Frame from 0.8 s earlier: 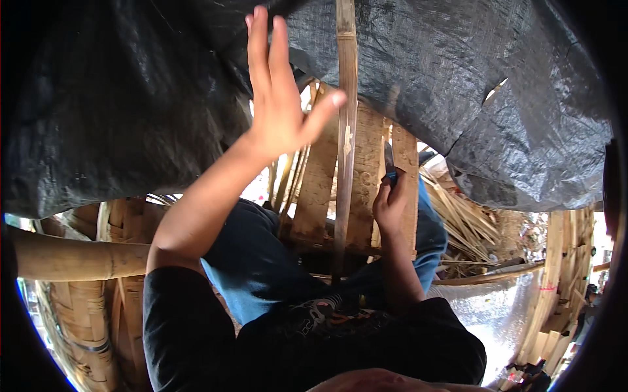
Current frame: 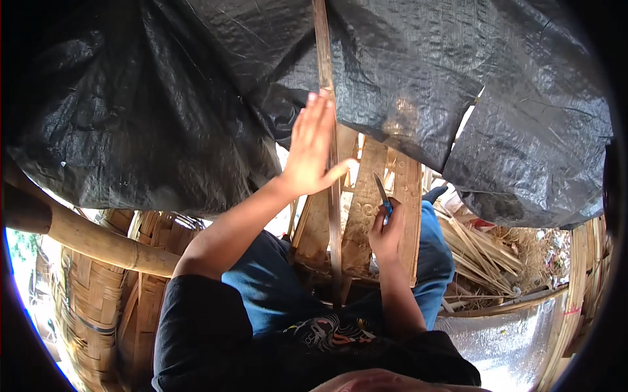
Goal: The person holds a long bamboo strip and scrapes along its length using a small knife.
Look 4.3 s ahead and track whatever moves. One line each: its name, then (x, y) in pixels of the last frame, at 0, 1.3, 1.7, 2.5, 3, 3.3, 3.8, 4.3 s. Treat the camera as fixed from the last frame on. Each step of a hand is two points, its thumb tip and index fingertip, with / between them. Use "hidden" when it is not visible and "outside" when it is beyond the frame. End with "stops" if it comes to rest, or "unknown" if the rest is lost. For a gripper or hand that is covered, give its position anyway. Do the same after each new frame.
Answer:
long bamboo strip: (333, 152) (336, 127) (330, 119) (324, 104) (339, 102) (341, 101) (338, 98) (332, 97)
small knife with blue handle: (386, 201) (387, 179) outside outside outside outside (338, 6) (350, 29)
left hand: (354, 165)/(334, 110) (321, 111)/(342, 131) (314, 107)/(341, 136) (307, 109)/(338, 142) (326, 112)/(353, 137) (328, 110)/(355, 131) (325, 107)/(353, 128) (320, 105)/(344, 130)
right hand: (384, 209)/(389, 199) (390, 180)/(387, 182) outside outside outside outside (334, 1)/(350, 17) (345, 24)/(355, 41)

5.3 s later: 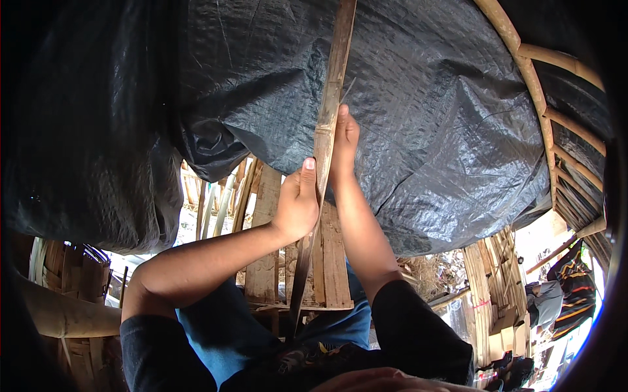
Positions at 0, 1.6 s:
small knife with blue handle: (342, 102) (340, 117)
left hand: (308, 160)/(318, 195) (308, 156)/(322, 177)
right hand: (344, 102)/(322, 118) (339, 122)/(326, 140)

